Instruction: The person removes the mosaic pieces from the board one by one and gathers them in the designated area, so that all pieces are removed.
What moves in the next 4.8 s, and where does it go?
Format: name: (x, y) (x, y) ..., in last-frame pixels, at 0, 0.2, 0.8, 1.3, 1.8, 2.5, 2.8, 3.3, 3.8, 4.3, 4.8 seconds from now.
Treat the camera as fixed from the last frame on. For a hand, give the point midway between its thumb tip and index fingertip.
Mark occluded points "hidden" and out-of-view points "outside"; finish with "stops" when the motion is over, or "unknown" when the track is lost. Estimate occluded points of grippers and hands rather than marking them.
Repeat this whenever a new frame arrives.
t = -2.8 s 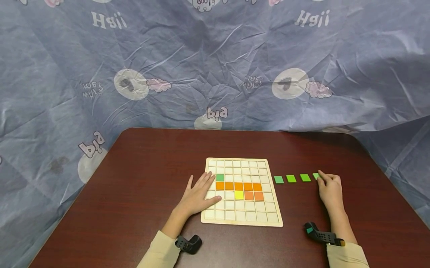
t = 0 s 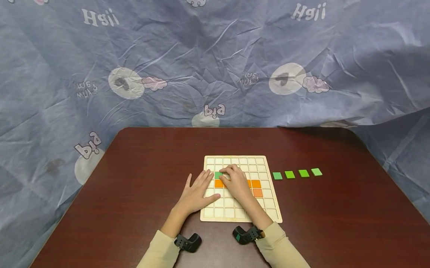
teal green square tile: (218, 176) (218, 176) (219, 176) (220, 175) (227, 170) (262, 169) (282, 167) (320, 168) (332, 169) (330, 168) (327, 168)
right hand: (224, 174) (224, 175) (224, 174) (224, 175) (233, 169) (267, 166) (289, 163) (330, 163) (341, 165) (338, 165) (336, 167)

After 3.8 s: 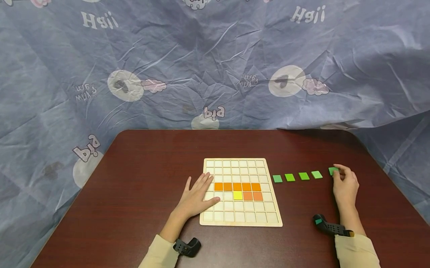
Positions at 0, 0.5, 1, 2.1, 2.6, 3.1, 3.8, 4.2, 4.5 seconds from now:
right hand: (341, 167) (338, 168) (336, 170) (328, 162) (297, 161) (270, 175) (262, 185) stops

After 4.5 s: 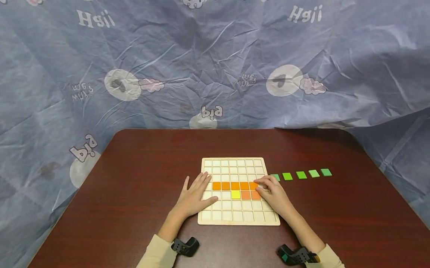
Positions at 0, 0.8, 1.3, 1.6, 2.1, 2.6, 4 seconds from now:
orange square tile: (253, 186) (254, 187) (256, 186) (258, 185) (270, 184) (280, 186) (280, 189)
right hand: (259, 186) (260, 187) (262, 187) (264, 185) (276, 184) (285, 184) (284, 187)

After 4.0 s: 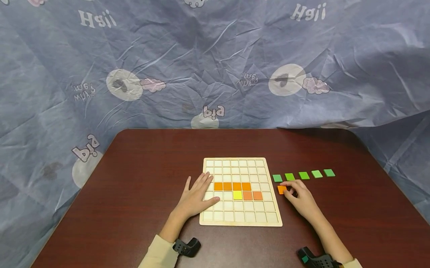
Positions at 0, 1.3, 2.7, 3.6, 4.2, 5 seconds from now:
orange square tile: (247, 186) (247, 186) (247, 186) (247, 186) (249, 186) (283, 184)
right hand: (287, 188) (287, 188) (257, 180) (248, 185) (249, 187) (283, 183)

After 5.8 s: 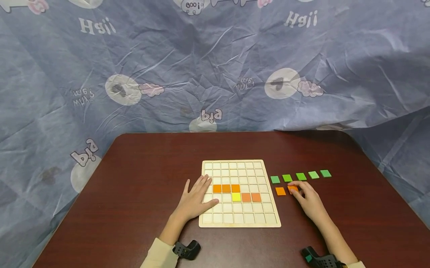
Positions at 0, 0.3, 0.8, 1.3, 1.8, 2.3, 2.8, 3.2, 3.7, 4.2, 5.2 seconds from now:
right hand: (294, 187) (294, 187) (295, 187) (297, 184) (295, 183) (269, 183) (242, 181) (239, 186) (239, 188) (239, 188) (239, 185)

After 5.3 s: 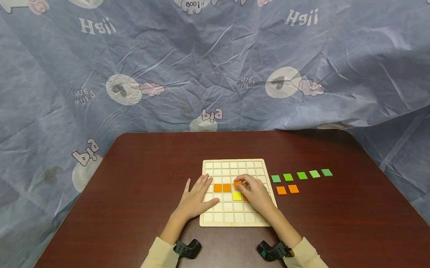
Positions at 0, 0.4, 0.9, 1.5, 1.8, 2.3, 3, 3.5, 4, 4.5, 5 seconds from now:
orange square tile: (238, 184) (249, 183) (284, 181) (304, 182) (305, 184) stops
right hand: (240, 184) (251, 183) (287, 180) (308, 179) (308, 181) (308, 182) (308, 182) (312, 181) (299, 177) (265, 177) (235, 182)

